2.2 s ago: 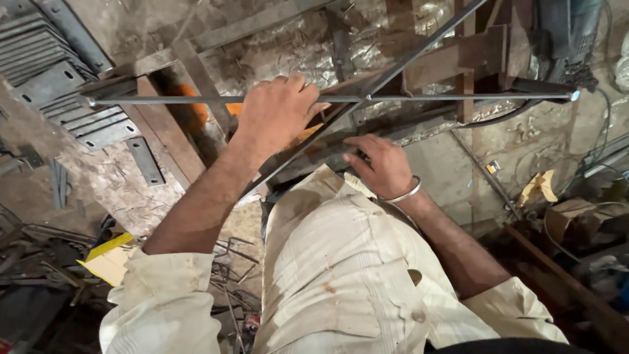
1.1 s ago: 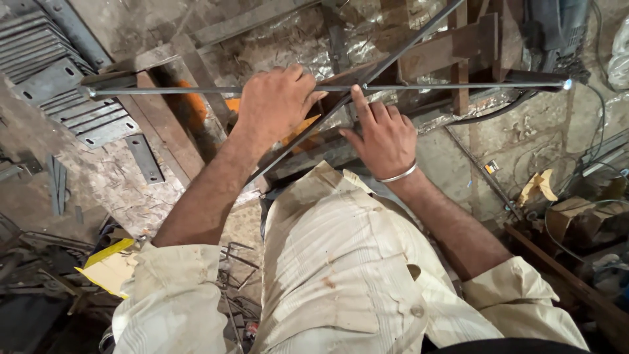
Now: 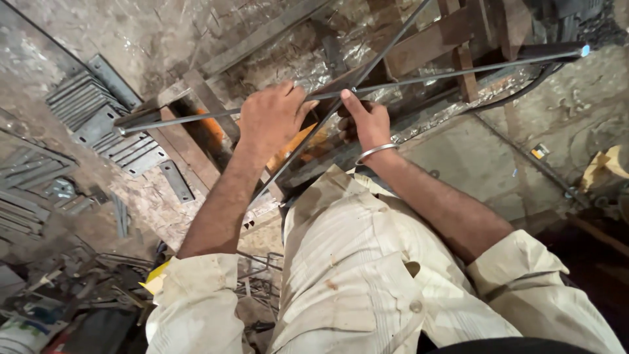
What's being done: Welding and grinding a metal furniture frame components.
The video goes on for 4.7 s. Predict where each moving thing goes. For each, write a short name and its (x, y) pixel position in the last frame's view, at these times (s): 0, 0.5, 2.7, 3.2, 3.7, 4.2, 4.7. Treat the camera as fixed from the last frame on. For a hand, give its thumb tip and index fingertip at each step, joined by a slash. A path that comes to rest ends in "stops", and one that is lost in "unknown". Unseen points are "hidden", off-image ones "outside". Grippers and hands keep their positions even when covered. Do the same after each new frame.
black MIG welding torch: hidden hidden outside (493, 161) (433, 162) (438, 41) (423, 30)
left hand: (316, 106)/(298, 101) (322, 104)/(303, 104) (347, 95)/(326, 94) (334, 90)/(319, 88) (332, 89)/(318, 85) (328, 84)/(313, 80) (330, 80)/(313, 78)
right hand: (348, 91)/(343, 112) (350, 92)/(346, 111) outside/(607, 172) (477, 196)/(460, 195) (429, 196)/(424, 196) (379, 83)/(430, 68) (370, 72)/(423, 57)

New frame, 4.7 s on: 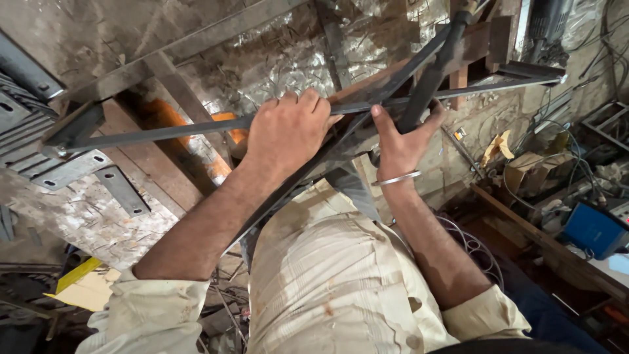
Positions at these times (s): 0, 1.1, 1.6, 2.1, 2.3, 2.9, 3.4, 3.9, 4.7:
black MIG welding torch: (437, 69) (453, 179) (411, 178) (400, 173) (399, 173) (401, 172) (413, 169) (410, 176) (376, 170)
left hand: (338, 123)/(316, 117) (335, 120)/(312, 112) (337, 116)/(316, 109) (335, 113)/(313, 105) (333, 113)/(312, 106) (303, 110)/(299, 102) (336, 108)/(312, 103) (329, 109)/(305, 102) (324, 111)/(311, 78)
right hand: (376, 109)/(428, 94) (450, 222)/(429, 200) (422, 217)/(409, 220) (415, 215)/(403, 218) (413, 215)/(403, 215) (414, 213)/(402, 207) (421, 213)/(407, 197) (414, 216)/(406, 194) (381, 207)/(368, 190)

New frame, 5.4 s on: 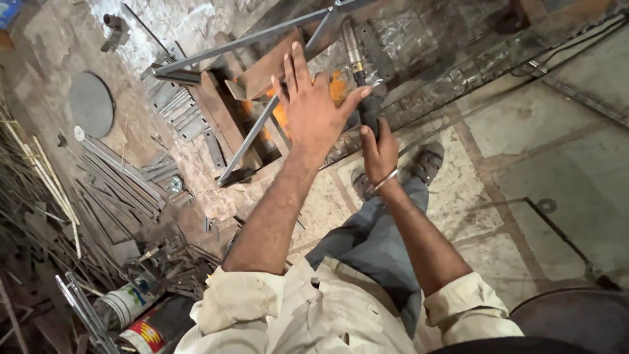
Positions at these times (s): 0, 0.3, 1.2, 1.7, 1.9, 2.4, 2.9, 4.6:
black MIG welding torch: (362, 88) (360, 85) (358, 83) (364, 83) (364, 82) (362, 79) (373, 77) hidden
left hand: (367, 92)/(327, 69) (362, 87)/(327, 83) (361, 87)/(331, 62) (364, 87)/(330, 93) (366, 87)/(329, 96) (364, 84)/(333, 72) (365, 82)/(332, 87) (355, 23)/(337, 13)
right hand: (364, 127)/(368, 123) (361, 123)/(369, 121) (358, 120)/(365, 117) (361, 122)/(370, 114) (362, 124)/(369, 116) (361, 119)/(363, 119) (369, 119)/(376, 108) unknown

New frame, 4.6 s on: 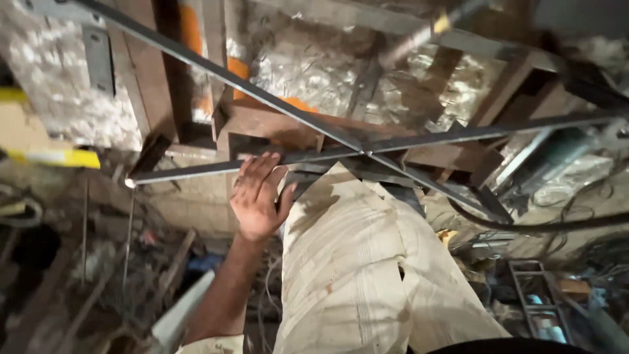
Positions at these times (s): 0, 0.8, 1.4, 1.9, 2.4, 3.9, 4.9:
left hand: (292, 179)/(283, 166) (324, 171)/(307, 136) (329, 166)/(314, 128) (328, 169)/(313, 133) (326, 174)/(308, 138) (328, 170)/(310, 135) (321, 170)/(303, 135)

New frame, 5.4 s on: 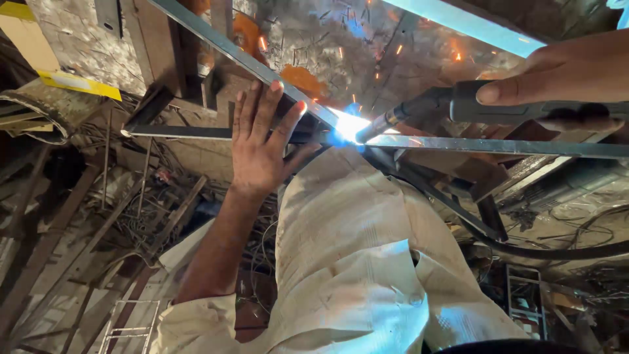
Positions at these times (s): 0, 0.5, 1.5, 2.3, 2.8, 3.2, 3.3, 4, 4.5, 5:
black MIG welding torch: (454, 101) (450, 101) (445, 102) (446, 101) hidden hidden hidden (445, 100) (509, 139) (602, 197)
left hand: (317, 145)/(302, 104) (317, 148)/(301, 105) (315, 149)/(299, 106) (315, 145)/(301, 103) (311, 145)/(291, 103) (311, 149)/(293, 108) (313, 149)/(296, 108) (316, 150)/(300, 107) (323, 145)/(309, 101) (324, 140)/(318, 103)
right hand: (488, 103)/(509, 107) (480, 100)/(497, 106) (480, 99)/(485, 104) (541, 102)/(537, 117) unknown

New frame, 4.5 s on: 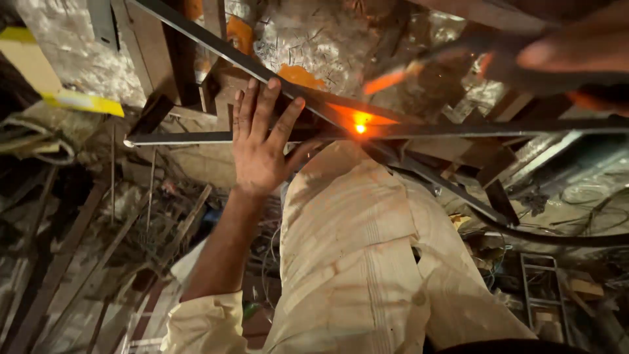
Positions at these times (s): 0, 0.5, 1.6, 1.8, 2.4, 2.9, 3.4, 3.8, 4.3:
black MIG welding torch: (509, 116) (616, 162) (325, 132) (321, 135) (326, 139) (330, 136) (327, 146) stops
left hand: (320, 140)/(300, 98) (319, 135)/(307, 98) (311, 193)/(294, 138) (310, 194)/(299, 143) (314, 200)/(288, 155) (310, 179)/(288, 160) (314, 197)/(292, 155) (313, 203)/(300, 162) (308, 189)/(295, 157)

